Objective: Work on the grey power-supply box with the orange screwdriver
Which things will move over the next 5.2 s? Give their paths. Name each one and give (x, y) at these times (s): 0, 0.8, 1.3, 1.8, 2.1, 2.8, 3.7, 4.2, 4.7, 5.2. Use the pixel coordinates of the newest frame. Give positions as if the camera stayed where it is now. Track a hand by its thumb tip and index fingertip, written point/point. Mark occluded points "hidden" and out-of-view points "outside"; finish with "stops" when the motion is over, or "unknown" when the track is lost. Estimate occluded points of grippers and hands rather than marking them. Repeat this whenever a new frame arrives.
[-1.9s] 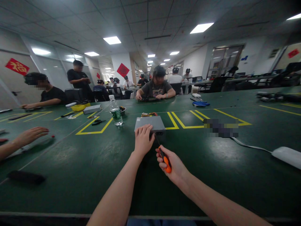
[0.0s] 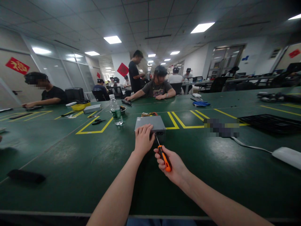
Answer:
orange and black screwdriver: (163, 156) (164, 156) (163, 157) (164, 158) (163, 157) (175, 158) (174, 159) stops
right hand: (162, 147)/(157, 150) (162, 147)/(158, 150) (162, 147)/(157, 150) (160, 147)/(159, 151) (161, 147)/(156, 150) (172, 148)/(167, 152) (168, 148)/(168, 152) (169, 146)/(169, 150) stops

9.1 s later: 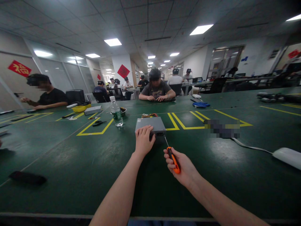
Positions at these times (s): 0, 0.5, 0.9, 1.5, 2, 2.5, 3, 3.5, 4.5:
orange and black screwdriver: (173, 158) (173, 158) (173, 158) (173, 157) (167, 160) (166, 158) (163, 158) stops
right hand: (171, 149)/(166, 151) (170, 148)/(167, 150) (170, 148)/(168, 150) (170, 147)/(168, 150) (164, 149)/(160, 154) (163, 148)/(159, 153) (162, 149)/(158, 151) (161, 149)/(156, 151) (159, 148)/(159, 151)

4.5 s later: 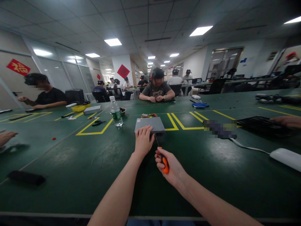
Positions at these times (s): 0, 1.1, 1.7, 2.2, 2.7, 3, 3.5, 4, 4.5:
orange and black screwdriver: (162, 159) (161, 158) (162, 159) (162, 159) (172, 159) stops
right hand: (159, 148)/(158, 151) (160, 149)/(156, 151) (158, 149)/(157, 152) (160, 149)/(154, 151) (169, 149)/(165, 153) (169, 150)/(166, 153) (171, 148)/(168, 150) (170, 148)/(168, 150) (168, 148)/(168, 151)

